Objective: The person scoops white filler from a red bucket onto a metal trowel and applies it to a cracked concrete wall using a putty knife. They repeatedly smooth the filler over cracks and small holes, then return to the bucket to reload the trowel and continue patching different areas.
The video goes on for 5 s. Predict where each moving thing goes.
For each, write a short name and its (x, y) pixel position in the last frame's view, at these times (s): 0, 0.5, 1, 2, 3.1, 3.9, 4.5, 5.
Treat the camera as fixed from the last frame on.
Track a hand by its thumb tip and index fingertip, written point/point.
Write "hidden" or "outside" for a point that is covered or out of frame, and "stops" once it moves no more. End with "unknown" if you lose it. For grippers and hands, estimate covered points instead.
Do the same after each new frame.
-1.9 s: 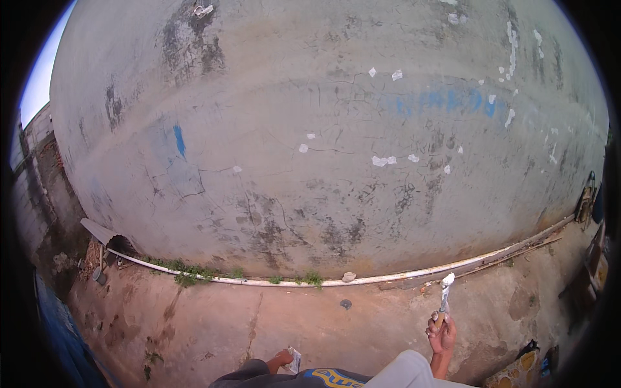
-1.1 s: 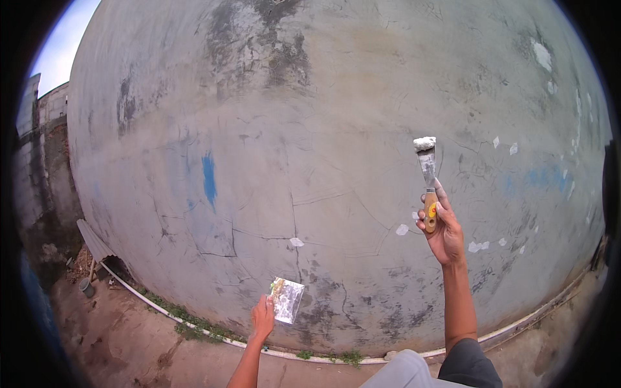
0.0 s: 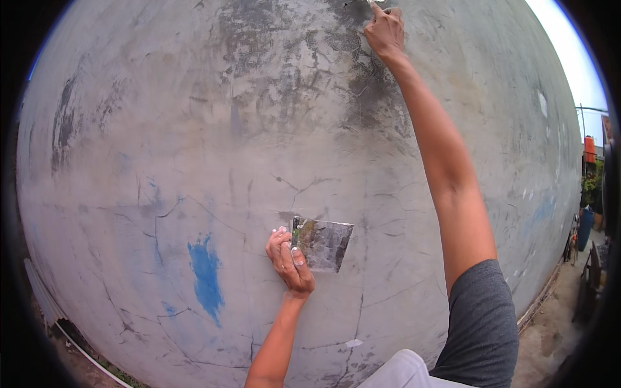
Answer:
narrow putty knife with wooden handle: (376, 7) (369, 10) (372, 11) (386, 10) (374, 6) (390, 8) (395, 7) (387, 11)
right hand: (376, 21)/(374, 8) (372, 22)/(370, 5) (379, 23)/(372, 12) (395, 28)/(387, 17) (380, 23)/(372, 9) (403, 23)/(393, 11) (408, 15)/(397, 3) (401, 27)/(389, 13)

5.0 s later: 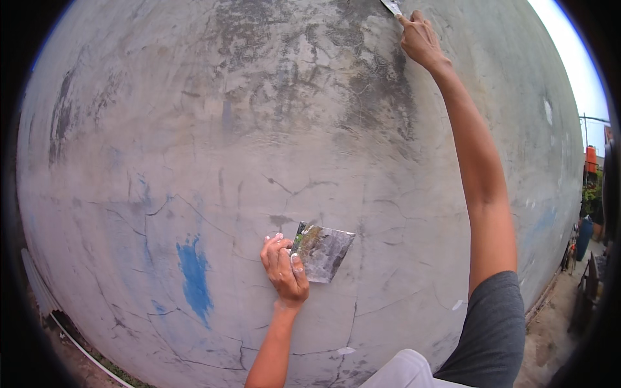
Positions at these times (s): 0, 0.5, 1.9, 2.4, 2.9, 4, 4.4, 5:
narrow putty knife with wooden handle: (396, 12) outside outside outside outside outside outside outside
right hand: (409, 29)/(398, 14) (418, 9)/outside (382, 9)/(385, 3) (369, 2)/outside (363, 9)/outside (373, 8)/outside outside (394, 0)/outside

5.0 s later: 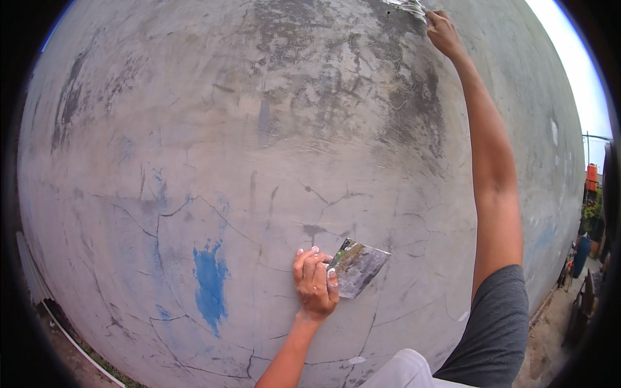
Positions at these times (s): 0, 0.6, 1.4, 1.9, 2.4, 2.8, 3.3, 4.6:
narrow putty knife with wooden handle: (423, 13) (415, 8) outside outside outside outside (394, 8) (425, 18)
right hand: (429, 18)/(422, 7) (426, 13)/(417, 5) (402, 1)/outside (369, 6)/(374, 5) outside outside (398, 23)/(394, 18) (431, 34)/(415, 20)

